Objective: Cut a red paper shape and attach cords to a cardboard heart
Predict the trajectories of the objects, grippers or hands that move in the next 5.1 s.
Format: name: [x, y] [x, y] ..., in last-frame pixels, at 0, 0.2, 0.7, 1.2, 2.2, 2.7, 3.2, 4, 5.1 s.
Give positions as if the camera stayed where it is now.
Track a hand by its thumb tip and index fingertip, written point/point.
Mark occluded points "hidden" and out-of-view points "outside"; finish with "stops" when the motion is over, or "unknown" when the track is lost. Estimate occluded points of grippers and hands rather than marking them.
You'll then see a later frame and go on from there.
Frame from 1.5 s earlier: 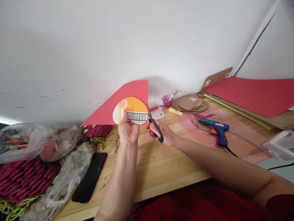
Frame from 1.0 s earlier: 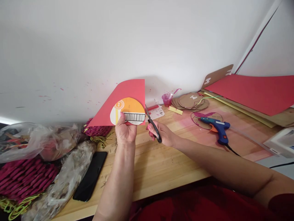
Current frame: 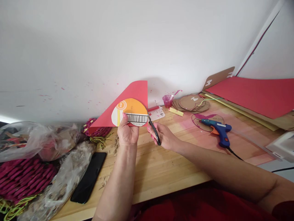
round cardboard disc, orange printed on one side and red on the other: [130, 113] [129, 112] [129, 113] [132, 113] [130, 115] [126, 122] [126, 122] [132, 124] [131, 124]
red paper sheet: [127, 98] [127, 98] [125, 98] [128, 100] [126, 102] [123, 105] [124, 105] [123, 111] [119, 112]
left hand: [124, 112]/[122, 105] [123, 112]/[121, 105] [123, 112]/[121, 105] [126, 113]/[127, 106] [125, 115]/[123, 109] [121, 122]/[120, 116] [121, 122]/[120, 116] [127, 123]/[127, 116] [127, 122]/[126, 116]
right hand: [146, 127]/[152, 133] [145, 127]/[154, 133] [146, 127]/[153, 132] [148, 125]/[153, 130] [147, 126]/[156, 133] [143, 134]/[153, 137] [144, 133]/[152, 138] [146, 129]/[158, 133] [146, 130]/[157, 133]

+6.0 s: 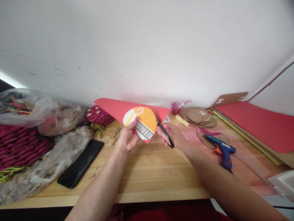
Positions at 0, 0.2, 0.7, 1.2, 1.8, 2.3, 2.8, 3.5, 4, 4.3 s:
black scissors: [164, 131] [164, 131] [164, 130] [165, 129] [168, 130] [163, 139] [162, 154] [159, 155] [155, 156] [155, 156]
round cardboard disc, orange printed on one side and red on the other: [140, 123] [140, 122] [140, 123] [141, 123] [138, 123] [126, 134] [119, 149] [119, 155] [120, 160] [120, 160]
red paper sheet: [129, 107] [137, 108] [145, 106] [148, 106] [146, 106] [136, 115] [132, 125] [133, 129] stops
left hand: [137, 119]/[138, 113] [137, 119]/[138, 112] [137, 119]/[138, 113] [139, 120]/[140, 113] [135, 120]/[136, 114] [124, 131]/[125, 122] [116, 146]/[117, 133] [116, 152]/[119, 140] [115, 156]/[119, 144] [117, 156]/[120, 144]
right hand: [154, 130]/[163, 135] [153, 130]/[165, 135] [154, 130]/[167, 134] [154, 130]/[166, 135] [160, 126]/[163, 136] [157, 135]/[158, 150] [157, 153]/[158, 166] [155, 161]/[155, 163] [148, 162]/[154, 162] [146, 166]/[155, 160]

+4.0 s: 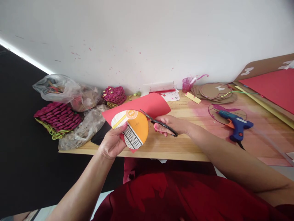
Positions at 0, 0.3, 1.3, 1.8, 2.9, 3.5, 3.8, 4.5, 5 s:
black scissors: [159, 124] [160, 125] [160, 125] [161, 126] [162, 127] [163, 127] stops
round cardboard disc, orange printed on one side and red on the other: [131, 128] [131, 128] [131, 129] [133, 131] [135, 133] [137, 136] [137, 137] [138, 139] [138, 139]
red paper sheet: [141, 106] [141, 105] [141, 106] [141, 109] [143, 110] [146, 112] [147, 112] [151, 112] [151, 112]
left hand: [127, 125]/[129, 117] [128, 124]/[131, 116] [128, 125]/[131, 117] [130, 127]/[133, 119] [134, 129]/[137, 121] [136, 132]/[140, 125] [135, 133]/[141, 126] [136, 135]/[143, 128] [136, 136]/[142, 128]
right hand: [152, 126]/[159, 130] [151, 130]/[160, 129] [150, 129]/[163, 127] [151, 132]/[165, 127] [151, 133]/[166, 127] [153, 136]/[167, 128] [154, 136]/[167, 128] [154, 137]/[162, 133] [154, 137]/[159, 134]

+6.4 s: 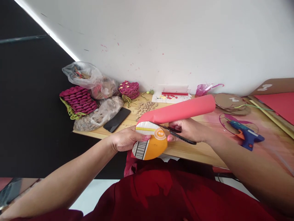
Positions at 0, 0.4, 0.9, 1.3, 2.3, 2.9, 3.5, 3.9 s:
black scissors: [175, 134] [177, 135] [176, 134] [179, 135] [182, 136] [183, 135] [185, 133] [185, 132]
round cardboard disc, orange printed on one side and red on the other: [150, 141] [151, 141] [151, 142] [152, 143] [154, 144] [152, 146] [155, 144] [155, 144]
red paper sheet: [179, 110] [179, 106] [191, 102] [192, 103] [194, 102] [189, 98] [158, 105] [143, 104]
left hand: [151, 138]/[159, 132] [152, 138]/[160, 132] [153, 140]/[162, 135] [155, 141]/[164, 138] [158, 143]/[166, 138] [160, 147]/[171, 136] [162, 147]/[173, 139] [164, 147]/[173, 140]

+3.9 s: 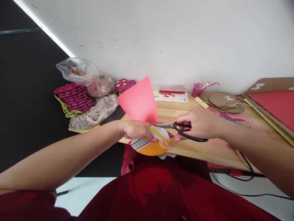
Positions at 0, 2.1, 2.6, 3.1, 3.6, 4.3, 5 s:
black scissors: [181, 129] [192, 118] stops
round cardboard disc, orange printed on one side and red on the other: [151, 141] hidden [157, 143] [157, 141] [152, 136] [162, 108] [166, 100]
red paper sheet: [140, 102] [149, 125] [156, 110] outside outside outside outside
right hand: [174, 137]/[189, 131] [166, 120]/[168, 110] [181, 104]/[182, 103] outside unknown

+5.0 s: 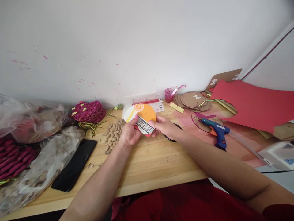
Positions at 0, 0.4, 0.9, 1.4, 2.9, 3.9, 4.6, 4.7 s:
black scissors: [171, 134] [171, 134] [171, 134] [171, 134] [181, 117] [180, 119] stops
round cardboard disc, orange printed on one side and red on the other: [141, 118] [141, 115] [147, 119] [154, 125] [157, 134] stops
left hand: [138, 115]/[140, 109] [140, 115]/[136, 107] [146, 124]/[146, 119] [149, 130]/[154, 127] [160, 150]/[159, 139] [153, 134]/[153, 124] [152, 132]/[154, 127] [152, 132]/[154, 127]
right hand: [147, 122]/[147, 123] [148, 120]/[148, 122] [159, 116]/[151, 115] [163, 123]/[163, 118] [159, 128]/[164, 122] [202, 103]/[199, 101] stops

